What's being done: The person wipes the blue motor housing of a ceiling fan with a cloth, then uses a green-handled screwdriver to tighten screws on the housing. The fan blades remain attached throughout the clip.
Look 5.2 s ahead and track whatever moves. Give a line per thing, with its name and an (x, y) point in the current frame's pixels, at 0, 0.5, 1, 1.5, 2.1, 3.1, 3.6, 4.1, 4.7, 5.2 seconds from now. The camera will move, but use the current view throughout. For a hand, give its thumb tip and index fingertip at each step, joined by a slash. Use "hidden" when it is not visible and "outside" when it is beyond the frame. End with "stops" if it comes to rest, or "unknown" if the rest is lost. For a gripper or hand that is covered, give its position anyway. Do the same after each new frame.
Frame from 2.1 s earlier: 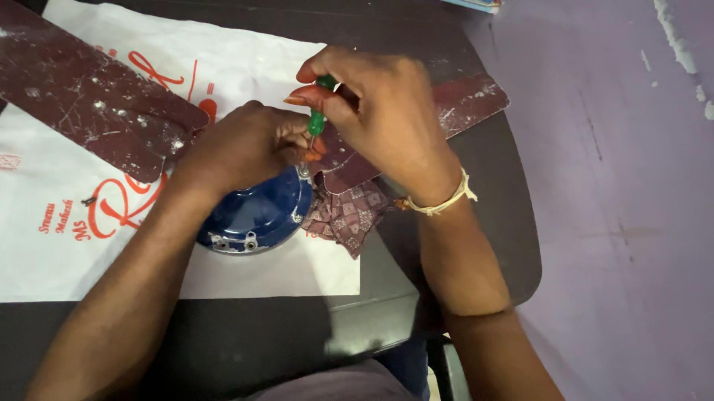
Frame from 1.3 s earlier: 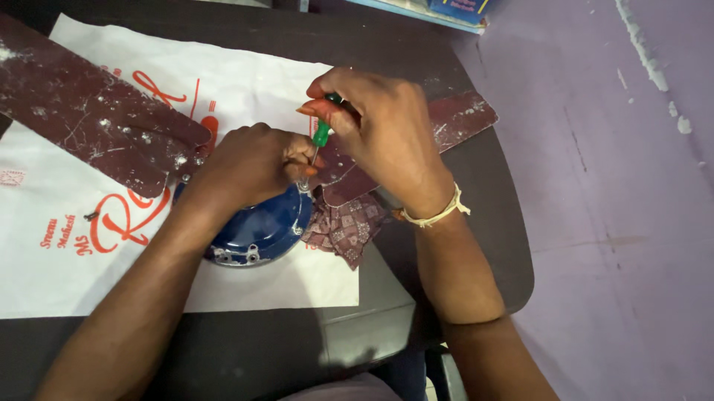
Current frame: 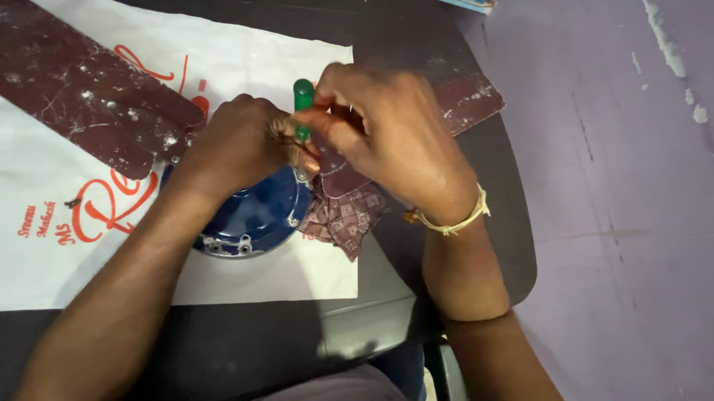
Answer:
green-handled screwdriver: (302, 125) (325, 127) (328, 144) (331, 136) (326, 129) (320, 124) (325, 134) (326, 133) (327, 127) (311, 116)
left hand: (312, 161)/(311, 146) (323, 159)/(319, 151) (326, 169)/(319, 144) (314, 156)/(318, 147) (314, 163)/(314, 148) (311, 149)/(305, 153) (323, 164)/(318, 151) (326, 166)/(313, 146) (312, 153)/(317, 138) (303, 143)/(301, 136)
right hand: (325, 117)/(327, 98) (345, 108)/(331, 84) (320, 133)/(336, 116) (332, 123)/(339, 98) (318, 106)/(321, 81) (325, 99)/(316, 74) (327, 131)/(308, 87) (354, 117)/(321, 105) (344, 110)/(332, 79) (339, 93)/(318, 71)

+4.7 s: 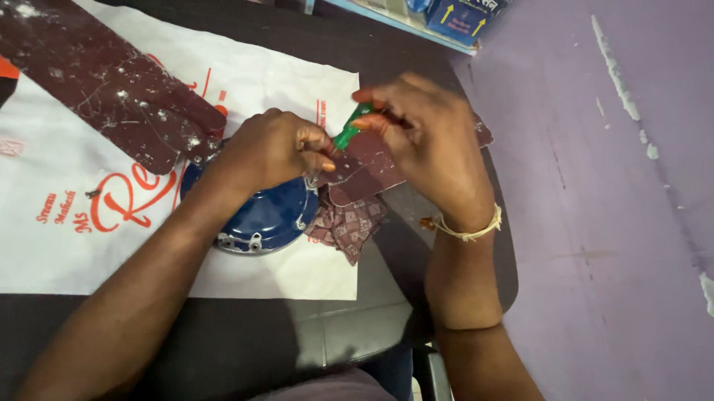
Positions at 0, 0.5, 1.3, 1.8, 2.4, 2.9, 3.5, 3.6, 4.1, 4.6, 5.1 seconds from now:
green-handled screwdriver: (346, 135) (333, 124) (347, 120) (355, 129) (346, 130) (340, 134) (344, 135) (343, 141) (347, 135) (344, 139) (337, 122)
left hand: (326, 159)/(331, 146) (320, 148)/(318, 142) (326, 142)/(332, 131) (332, 155)/(335, 145) (330, 162)/(330, 151) (331, 172)/(323, 158) (330, 166)/(328, 155) (334, 171)/(327, 159) (327, 162)/(330, 158) (332, 177)/(328, 163) (322, 175)/(316, 156)
right hand: (368, 119)/(362, 92) (364, 105)/(350, 84) (385, 97)/(370, 80) (391, 107)/(380, 88) (381, 109)/(365, 89) (354, 117)/(357, 92) (353, 112)/(372, 102) (348, 120)/(373, 108) (360, 114)/(376, 98) (356, 126)/(362, 108) (330, 143)/(344, 72)

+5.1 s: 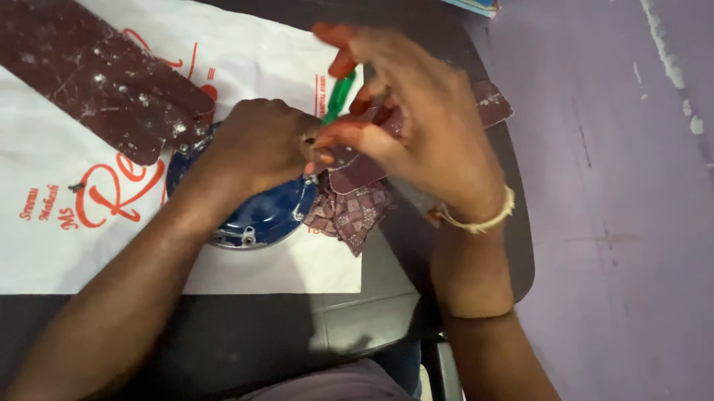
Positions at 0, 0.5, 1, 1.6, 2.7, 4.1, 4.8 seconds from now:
green-handled screwdriver: (334, 109) (340, 131) (481, 79) hidden hidden (354, 194) (349, 186)
small metal screw: (309, 176) (309, 179) (308, 177) hidden hidden (304, 190) hidden
left hand: (322, 165)/(316, 145) (328, 162)/(325, 150) (306, 132)/(331, 95) (312, 116)/(324, 93) (217, 130)/(236, 97) (298, 184)/(308, 170) (82, 136)/(77, 118)
right hand: (322, 137)/(333, 53) (368, 127)/(344, 99) (547, 21)/(522, 7) (317, 193)/(301, 168) (314, 190)/(302, 175) (332, 188)/(335, 181) (323, 178)/(320, 161)

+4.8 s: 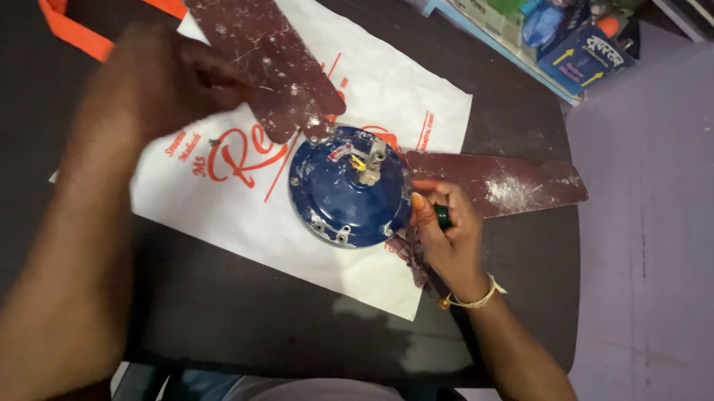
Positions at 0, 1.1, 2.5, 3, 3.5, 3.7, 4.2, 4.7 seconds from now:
green-handled screwdriver: (440, 216) (511, 148) (455, 137) stops
small metal screw: hidden (458, 174) hidden hidden (424, 169) (424, 165) hidden hidden
left hand: (237, 99)/(237, 83) (367, 100)/(377, 64) (427, 155)/(425, 143) (429, 156)/(430, 147) (430, 153)/(435, 145) (433, 151)/(437, 143) stops
right hand: (418, 201)/(421, 185) (530, 114)/(510, 95) (465, 117)/(477, 93) (467, 122)/(475, 97) (472, 121)/(478, 112) (469, 120)/(477, 111) (465, 116)/(479, 104) (469, 113)/(477, 101)

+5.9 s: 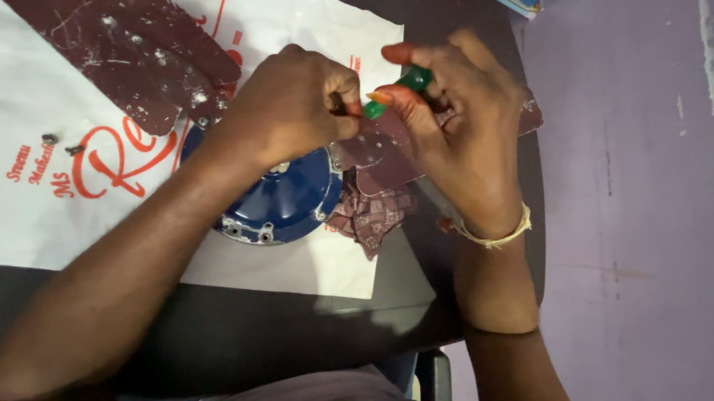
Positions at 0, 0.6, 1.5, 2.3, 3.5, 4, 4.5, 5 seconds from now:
green-handled screwdriver: (379, 105) (376, 103) (380, 109) (387, 118) (387, 119) (389, 110) (385, 100) (379, 110)
left hand: (356, 130)/(352, 112) (363, 133)/(347, 116) (364, 136)/(347, 126) (349, 128)/(361, 117) (370, 124)/(371, 104) (363, 122)/(362, 116) (367, 129)/(346, 112) (366, 132)/(357, 119)
right hand: (379, 88)/(393, 53) (381, 88)/(391, 43) (403, 98)/(389, 63) (400, 102)/(421, 58) (386, 89)/(402, 94) (382, 108)/(421, 75) (407, 81)/(424, 43) (390, 103)/(402, 62)

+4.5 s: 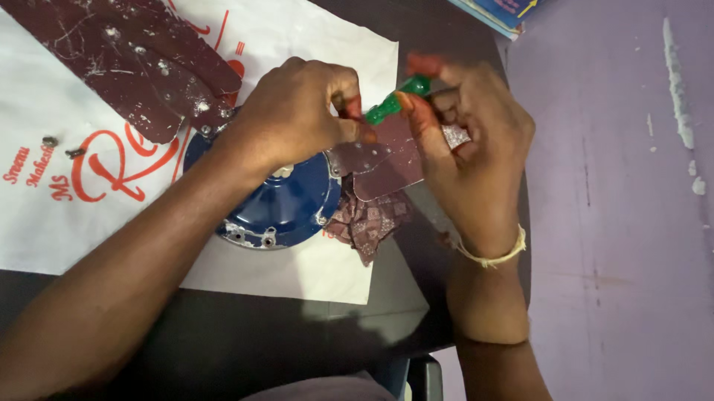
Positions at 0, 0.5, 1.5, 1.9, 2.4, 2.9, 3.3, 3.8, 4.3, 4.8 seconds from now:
green-handled screwdriver: (383, 110) (377, 119) (372, 98) (349, 54) (358, 74) (368, 109) (359, 92) outside (261, 37) hidden
left hand: (363, 138)/(344, 120) (362, 140)/(354, 128) (365, 117)/(374, 113) (353, 72)/(367, 53) (366, 88)/(372, 71) (359, 122)/(380, 109) (342, 120)/(385, 97) (312, 7)/(335, 11) unknown
right hand: (404, 93)/(421, 58) (388, 113)/(400, 74) (388, 106)/(406, 47) (356, 150)/(348, 130) (332, 157)/(342, 144) (343, 160)/(347, 134) (359, 153)/(350, 134) (379, 116)/(384, 109) (333, 213)/(344, 200) (157, 226)/(138, 186)

